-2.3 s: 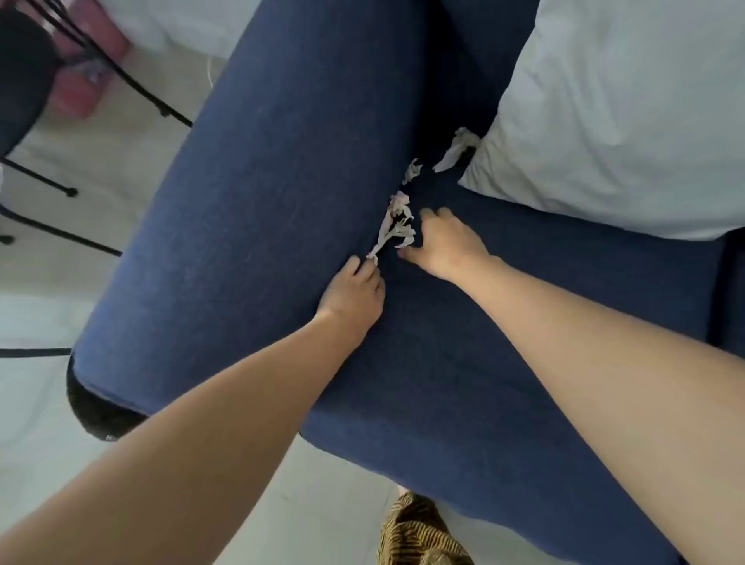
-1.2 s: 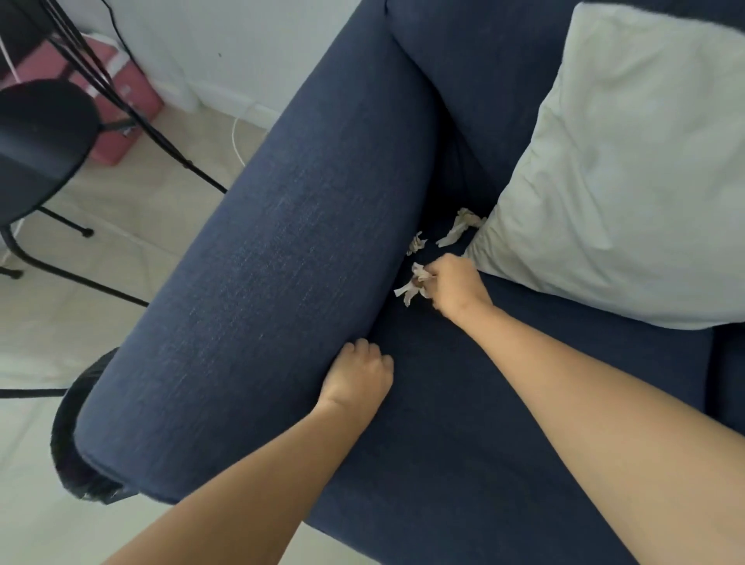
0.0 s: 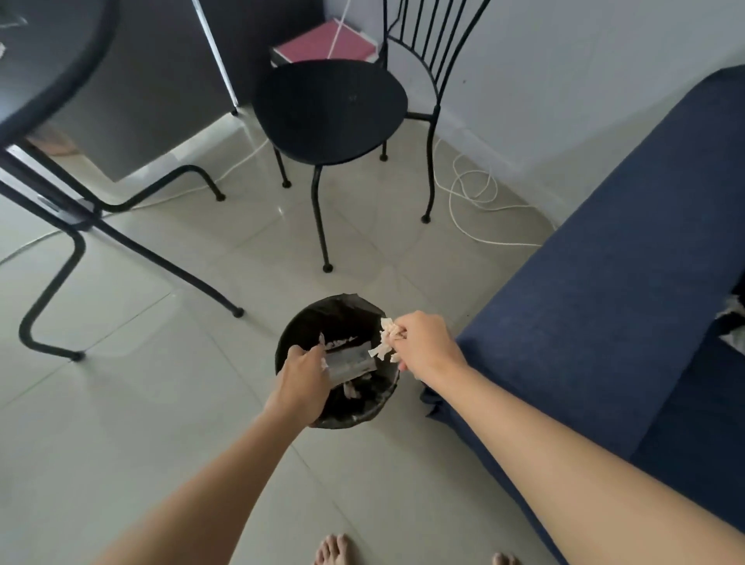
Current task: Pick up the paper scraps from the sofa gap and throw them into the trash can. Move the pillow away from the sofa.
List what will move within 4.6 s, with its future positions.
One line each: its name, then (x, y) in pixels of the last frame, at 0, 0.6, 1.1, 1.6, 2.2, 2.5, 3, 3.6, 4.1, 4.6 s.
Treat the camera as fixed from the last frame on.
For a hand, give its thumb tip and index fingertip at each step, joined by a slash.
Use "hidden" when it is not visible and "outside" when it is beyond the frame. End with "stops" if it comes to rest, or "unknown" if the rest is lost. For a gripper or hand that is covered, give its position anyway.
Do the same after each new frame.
white pillow: (736, 338) (736, 338) (736, 338) (736, 338) (736, 338) (736, 338) outside (695, 435) (596, 492) (574, 480)
crumpled paper scrap: (388, 339) (373, 350) (341, 348) hidden hidden hidden hidden hidden hidden hidden
left hand: (320, 362)/(323, 359) (323, 353)/(312, 333) (291, 363)/(297, 343) (342, 311)/(335, 292) outside outside outside outside outside outside/(741, 320)
right hand: (400, 335)/(396, 352) (382, 349)/(377, 357) (350, 364)/(360, 324) (393, 297)/(388, 305) outside outside outside outside outside outside

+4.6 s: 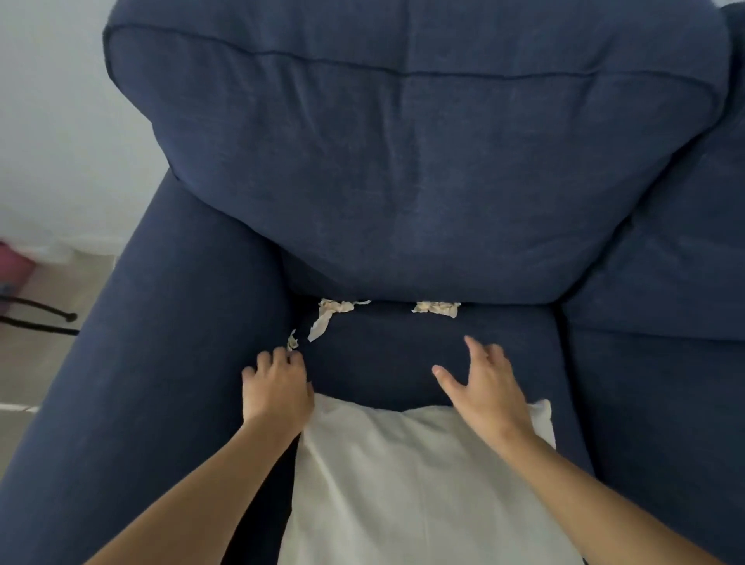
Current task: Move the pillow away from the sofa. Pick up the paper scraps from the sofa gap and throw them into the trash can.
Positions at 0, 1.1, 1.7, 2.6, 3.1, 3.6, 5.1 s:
small paper scrap: (292, 341) hidden hidden outside outside hidden hidden
long paper scrap: (327, 315) (336, 322) (272, 304) outside outside hidden hidden
left hand: (311, 375)/(295, 350) (291, 356)/(293, 355) (214, 366)/(235, 348) outside outside outside (378, 305)/(355, 283)
right hand: (436, 365)/(471, 335) (357, 312)/(353, 321) (290, 295)/(291, 308) outside outside outside (423, 326)/(435, 300)

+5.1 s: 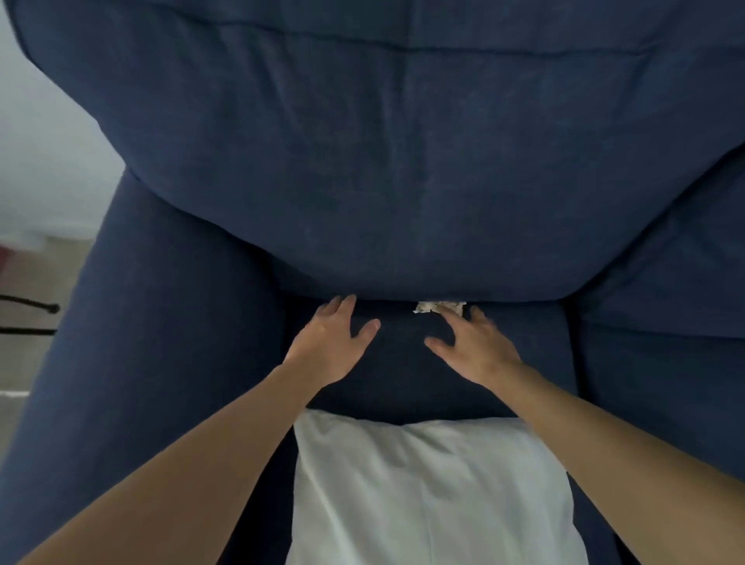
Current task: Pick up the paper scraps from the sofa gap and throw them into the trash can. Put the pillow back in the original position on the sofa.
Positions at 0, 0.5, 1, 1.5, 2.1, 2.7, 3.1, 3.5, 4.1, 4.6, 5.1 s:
white pillow: (431, 495) (431, 495) (431, 495) (431, 495) (431, 495) (431, 495) (431, 495) (431, 495) (431, 495) (431, 495) (443, 555)
wide crumpled paper scrap: (439, 308) (439, 308) (450, 310) (350, 300) outside outside outside outside hidden hidden hidden
left hand: (377, 318)/(351, 290) (369, 326)/(350, 297) (354, 335)/(337, 312) (184, 370)/(189, 337) outside outside outside outside (172, 479)/(150, 393) (423, 511)/(381, 419) (423, 537)/(369, 455)
right hand: (427, 337)/(439, 304) (412, 314)/(429, 306) (464, 314)/(449, 306) (339, 310)/(323, 309) outside outside outside outside (233, 454)/(287, 366) (485, 504)/(523, 438) (471, 531)/(520, 463)

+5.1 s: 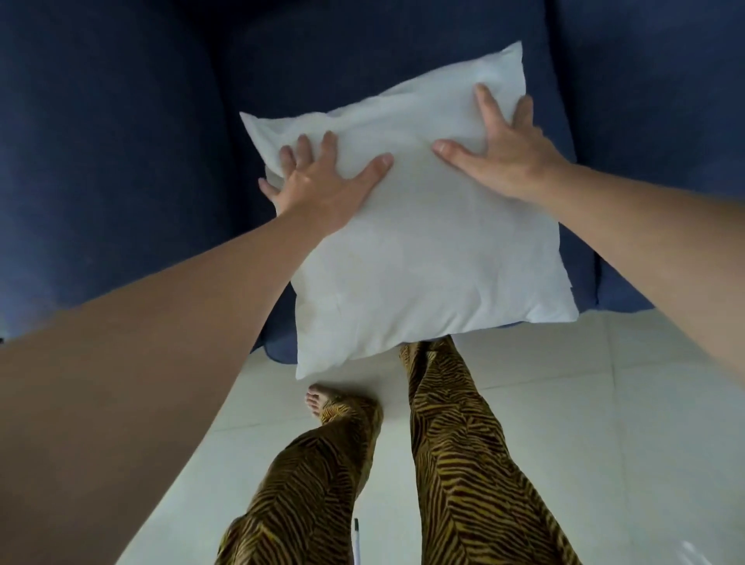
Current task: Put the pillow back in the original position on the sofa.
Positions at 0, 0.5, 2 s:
white pillow: (425, 227) (422, 226) outside
left hand: (389, 156)/(330, 131) (373, 160)/(293, 154) outside
right hand: (434, 143)/(481, 88) (437, 145)/(521, 110) outside

